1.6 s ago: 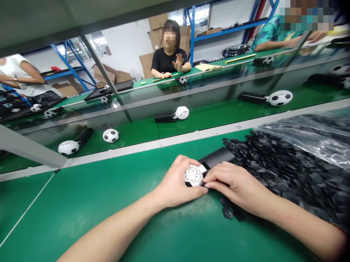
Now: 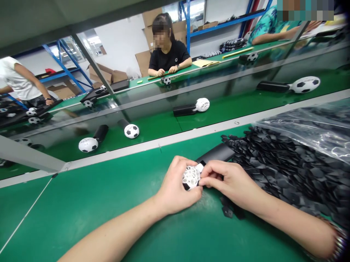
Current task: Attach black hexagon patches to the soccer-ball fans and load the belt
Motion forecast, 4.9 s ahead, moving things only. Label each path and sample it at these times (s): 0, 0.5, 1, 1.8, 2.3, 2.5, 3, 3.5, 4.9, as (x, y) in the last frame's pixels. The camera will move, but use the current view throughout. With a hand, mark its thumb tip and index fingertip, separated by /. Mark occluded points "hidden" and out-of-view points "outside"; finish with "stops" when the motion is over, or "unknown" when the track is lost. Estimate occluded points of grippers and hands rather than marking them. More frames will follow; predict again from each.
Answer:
soccer-ball fan with black handle: (197, 172) (170, 110) (184, 105) stops
soccer-ball fan with black handle: (196, 107) (196, 107) (206, 117) (195, 159) (199, 165) (198, 164) (200, 167) (195, 166) (194, 166)
black hexagon patch: hidden hidden hidden (215, 158) (206, 171) (205, 172) (206, 172) (198, 172) (195, 171)
left hand: (198, 188)/(199, 168) (173, 118)/(171, 109) (205, 122)/(194, 125) (189, 176)/(193, 144) (204, 180)/(203, 150) (206, 176)/(203, 150) (203, 175)/(204, 151) (184, 168)/(208, 152) (185, 170)/(206, 151)
right hand: (199, 180)/(203, 185) (230, 159)/(225, 160) (229, 157)/(223, 159) (219, 159)/(210, 158) (212, 171)/(209, 175) (211, 170)/(209, 177) (217, 169)/(219, 167) (228, 160)/(219, 162) (217, 170)/(212, 175)

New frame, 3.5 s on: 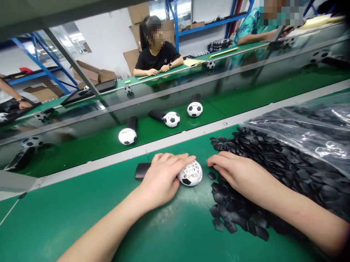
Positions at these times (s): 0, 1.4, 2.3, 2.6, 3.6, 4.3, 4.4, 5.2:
black hexagon patch: hidden (202, 181) (198, 182) (196, 180) (181, 188) (182, 188) (182, 189) hidden
black hexagon patch: hidden hidden hidden hidden (202, 184) (196, 188) (196, 189) (195, 184)
left hand: (172, 177)/(196, 159) (174, 179)/(195, 158) (200, 187)/(191, 162) (195, 183)/(190, 161) (190, 195)/(201, 169) (198, 194)/(202, 167) (196, 193)/(203, 168) (194, 187)/(202, 171)
right hand: (218, 165)/(209, 168) (206, 180)/(202, 185) (199, 177)/(202, 181) (196, 176)/(201, 180) (206, 180)/(203, 188) (200, 183)/(198, 191) (198, 183)/(199, 191) (197, 178)/(204, 187)

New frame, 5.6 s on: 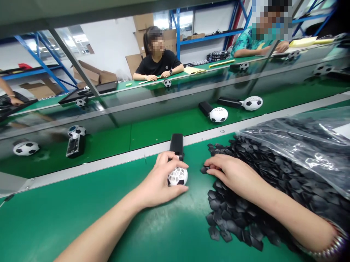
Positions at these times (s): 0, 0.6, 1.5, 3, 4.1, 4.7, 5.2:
soccer-ball fan with black handle: (177, 169) (175, 159) (186, 171) (187, 171) (187, 172) (187, 172) (190, 174)
black hexagon patch: (181, 182) (168, 172) (169, 184) (171, 184) (171, 185) (172, 185) hidden
black hexagon patch: (205, 170) (185, 177) (184, 182) (190, 173) (186, 184) (186, 183) (188, 187)
left hand: (186, 189)/(189, 170) (172, 176)/(178, 154) (185, 195)/(189, 169) (188, 195)/(190, 168) (189, 196)/(190, 170) (186, 189)/(190, 171) (186, 192)/(191, 176)
right hand: (210, 167)/(207, 170) (188, 179)/(183, 178) (189, 179)/(185, 183) (197, 177)/(190, 178) (190, 182)/(190, 187) (189, 180)/(188, 186) (190, 179)/(198, 182)

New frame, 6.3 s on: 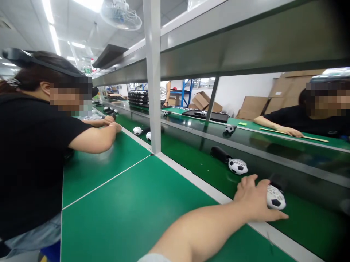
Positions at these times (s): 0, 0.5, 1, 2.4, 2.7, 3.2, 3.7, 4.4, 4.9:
soccer-ball fan with black handle: (275, 194) (289, 200) stops
soccer-ball fan with black handle: (150, 135) (150, 135) (150, 135) (175, 140) (209, 163) outside outside outside outside
left hand: (294, 221)/(270, 181) outside/(283, 222) unknown

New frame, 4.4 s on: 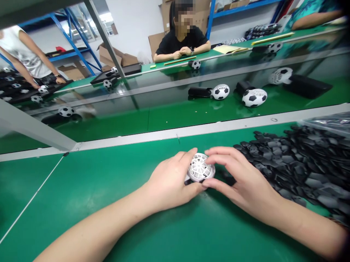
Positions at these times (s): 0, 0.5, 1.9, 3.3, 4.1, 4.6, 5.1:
soccer-ball fan with black handle: (199, 169) (205, 172) (192, 164) (203, 167) (202, 162) stops
black hexagon patch: (203, 182) (202, 184) (188, 175) hidden hidden hidden hidden
black hexagon patch: hidden hidden (211, 177) (202, 184) (188, 174) stops
black hexagon patch: hidden hidden hidden (225, 151) (218, 177) (205, 180) (205, 178)
left hand: (207, 185)/(198, 150) (193, 182)/(201, 155) (206, 192)/(201, 149) (208, 195)/(209, 158) (204, 185)/(211, 160) (212, 189)/(211, 161) (208, 184)/(214, 162)
right hand: (209, 177)/(205, 162) (221, 156)/(220, 157) (215, 176)/(210, 181) (231, 150)/(233, 154) (221, 176)/(219, 182) (213, 177)/(203, 182) (210, 175)/(212, 182)

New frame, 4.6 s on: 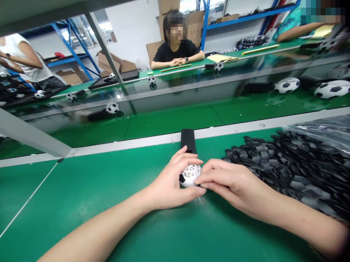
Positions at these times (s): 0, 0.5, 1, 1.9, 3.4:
black hexagon patch: (197, 184) (197, 182) (197, 182) (192, 183) (183, 181)
left hand: (204, 193)/(203, 166) (200, 188)/(205, 166) (201, 189)/(205, 165) (198, 195)/(197, 160) (184, 189)/(200, 165)
right hand: (205, 181)/(195, 186) (201, 179)/(204, 186) (201, 178)/(206, 183) unknown

